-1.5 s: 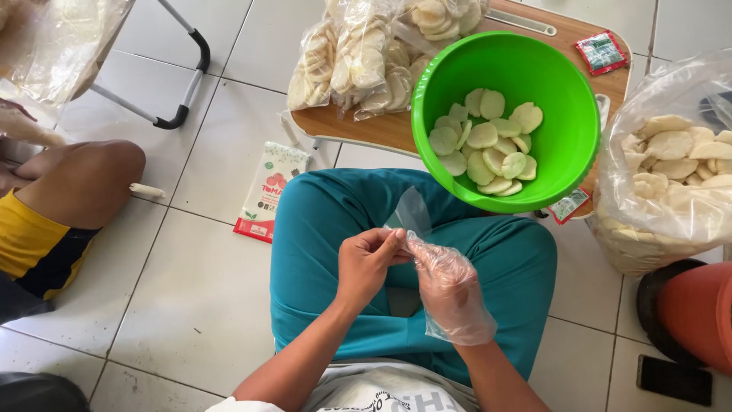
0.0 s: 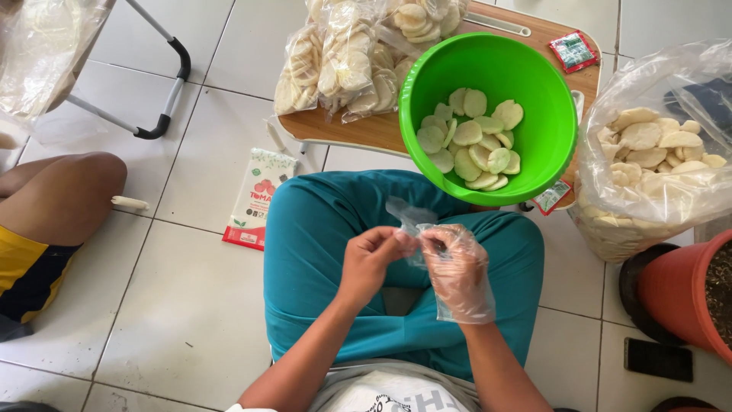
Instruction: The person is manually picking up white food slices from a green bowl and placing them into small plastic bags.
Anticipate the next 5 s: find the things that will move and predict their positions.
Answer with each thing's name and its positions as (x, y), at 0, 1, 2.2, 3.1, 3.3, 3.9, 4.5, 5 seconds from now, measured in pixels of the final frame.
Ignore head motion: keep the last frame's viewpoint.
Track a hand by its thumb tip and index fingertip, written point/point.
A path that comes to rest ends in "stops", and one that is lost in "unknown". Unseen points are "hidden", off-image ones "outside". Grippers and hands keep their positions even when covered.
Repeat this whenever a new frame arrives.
small clear plastic bag: (412, 224) (420, 218) (426, 215) (428, 221) (430, 216) (441, 236) (432, 247) (411, 232)
left hand: (406, 234)/(407, 234) (413, 242)/(402, 240) (392, 232)/(393, 234) (412, 234)/(406, 242) (399, 226)/(394, 236) (428, 248)/(427, 234) (420, 239)/(437, 223) (399, 220)/(408, 220)
right hand: (414, 235)/(420, 237) (430, 236)/(432, 243) (448, 225)/(450, 228) (429, 239)/(443, 235) (449, 222)/(451, 227) (464, 226)/(461, 232) (480, 247)/(497, 243) (485, 140)/(468, 132)

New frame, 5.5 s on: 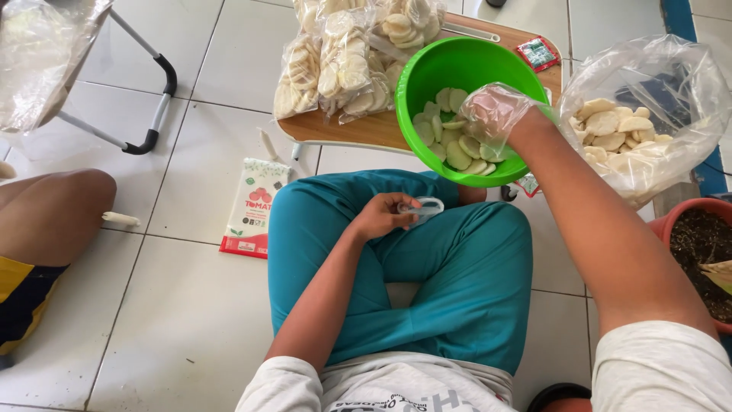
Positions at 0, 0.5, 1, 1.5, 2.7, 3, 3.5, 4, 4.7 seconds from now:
small clear plastic bag: (421, 211) (422, 208) (422, 202) (420, 198) (410, 193) (411, 203) (414, 211) (411, 230) (411, 228)
round white food slice: (487, 120) (532, 103) (537, 146) (530, 159) (481, 194) (415, 210) (422, 208) (423, 216) (415, 215)
left hand: (418, 218)/(419, 207) (414, 211)/(418, 208) (407, 208)/(427, 195) (412, 210)/(425, 195) (402, 187)/(405, 183) (405, 188)/(410, 194) (412, 215)/(420, 185) (412, 209)/(423, 212) (421, 210)/(425, 202)
right hand: (459, 122)/(474, 125) (542, 100)/(544, 79) (541, 155)/(541, 144) (529, 171)/(535, 163) (478, 204)/(492, 187) (415, 212)/(414, 201) (424, 212)/(430, 204) (426, 218)/(432, 210) (405, 230)/(414, 219)

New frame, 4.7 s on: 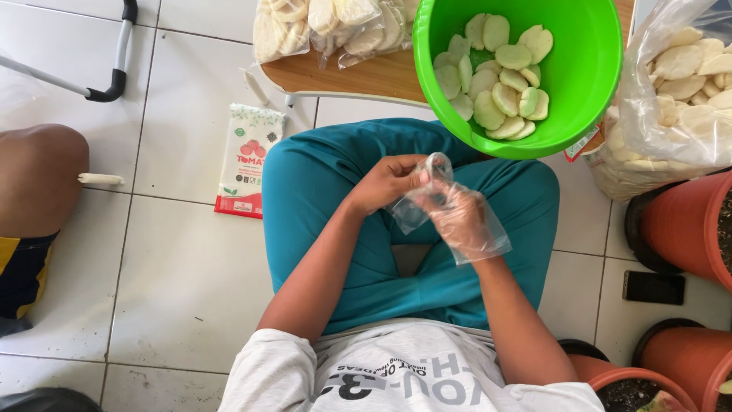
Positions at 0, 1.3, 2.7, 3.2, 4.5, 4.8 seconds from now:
small clear plastic bag: (420, 197) (439, 179) (422, 190) (443, 189) (425, 164) (426, 163)
round white food slice: (426, 177) (417, 170) (405, 170) (438, 170) (392, 167) (390, 167)
left hand: (433, 177)/(438, 163) (436, 176)/(431, 160) (397, 145)/(405, 139) (420, 162)/(436, 159) (388, 140)/(404, 136) (391, 137)/(400, 140)
right hand: (412, 200)/(423, 186) (437, 185)/(440, 180) (451, 196)/(446, 189) (472, 192)/(460, 183) (494, 99)/(514, 83) (494, 93)/(515, 84)

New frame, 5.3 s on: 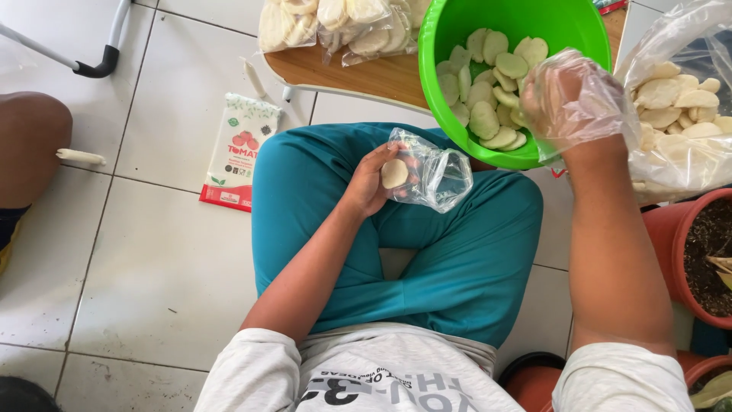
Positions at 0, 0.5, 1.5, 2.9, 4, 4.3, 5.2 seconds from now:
round white food slice: (393, 173) (398, 179) (409, 180) (415, 182) (414, 185) stops
oval white food slice: hidden (505, 89) (477, 187) (464, 185) (433, 184) (428, 189) (423, 191)
left hand: (395, 144)/(403, 148) (404, 153)/(411, 153) (414, 164)/(417, 141) (419, 167)/(428, 139) (433, 189)/(444, 153) (433, 185)/(438, 164) (433, 184)/(431, 178)
right hand: (516, 84)/(527, 79) (519, 58)/(517, 64) (478, 191)/(479, 188) (474, 192)/(478, 184) (443, 188)/(444, 190) (445, 193)/(444, 194) (442, 205)/(437, 202)

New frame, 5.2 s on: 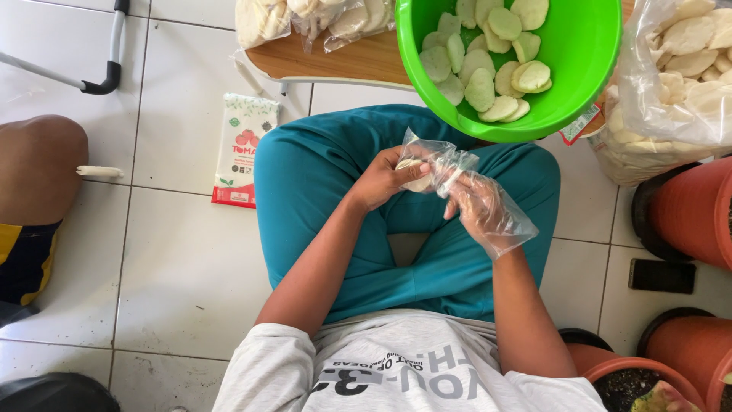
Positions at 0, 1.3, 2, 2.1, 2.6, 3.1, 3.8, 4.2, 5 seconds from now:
small clear plastic bag: (431, 164) (420, 169) (418, 166) (415, 165) (402, 153) (413, 164) (422, 173) stops
round white food slice: (411, 174) (398, 181) (397, 178) (393, 177) (384, 168) (396, 177) (408, 186) (403, 186) (395, 184)
oval white food slice: (417, 177) (402, 182) (401, 179) (397, 178) (388, 169) (399, 179) (411, 188) (407, 187) (401, 185)
oval white food slice: (455, 53) hidden hidden (459, 18) (515, 95) (432, 173) (415, 181) (408, 181) (398, 178)
left hand: (430, 168)/(429, 162) (408, 167)/(417, 149) (404, 156)/(417, 144) (404, 150)/(415, 141) (385, 137)/(398, 128) (407, 155)/(413, 145) (424, 178)/(429, 152) (425, 180)/(427, 151) (409, 175)/(415, 147)
right hand: (442, 191)/(436, 187) (472, 53)/(475, 31) (479, 21)/(494, 29) (485, 16)/(495, 22) (534, 110)/(548, 97) (436, 180)/(445, 174) (427, 184)/(438, 185) (427, 198)/(434, 195) (532, 87)/(532, 51)

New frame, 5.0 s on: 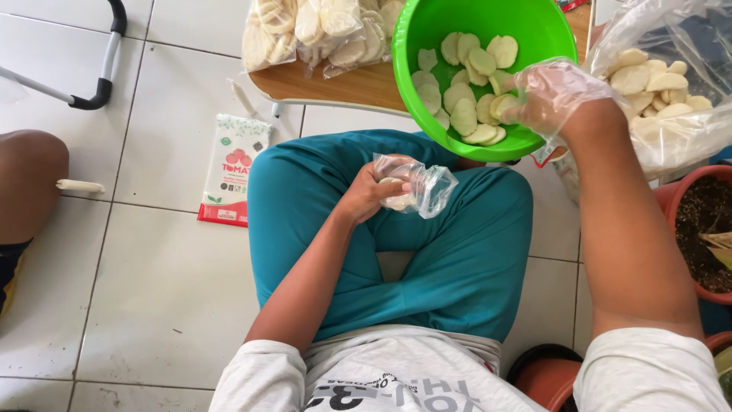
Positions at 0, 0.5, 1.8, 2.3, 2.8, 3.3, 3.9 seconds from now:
small clear plastic bag: (415, 187) (417, 183) (421, 188) (421, 193) (420, 201) (422, 194) (429, 183)
round white food slice: (396, 198) (398, 194) (409, 200) (409, 205) (408, 215) (412, 210) (411, 197)
oval white food slice: (400, 199) (402, 195) (412, 202) (414, 205) (411, 216) (415, 211) (413, 199)
oval white food slice: (397, 193) (400, 191) (412, 198) (414, 202) (411, 213) (414, 208) (412, 195)
white food slice: (507, 108) (511, 100) (429, 185) (421, 184) (410, 189) (405, 179) (407, 167)
left hand: (408, 190)/(413, 165) (409, 187)/(414, 161) (418, 183)/(427, 168) (409, 180)/(428, 183) (416, 205)/(421, 200) (422, 195)/(428, 167) (415, 180)/(414, 166)
right hand: (511, 115)/(509, 87) (518, 102)/(509, 88) (436, 194)/(437, 184) (436, 201)/(439, 187) (439, 192)/(437, 195) (436, 199)/(438, 193) (455, 181)/(441, 173)

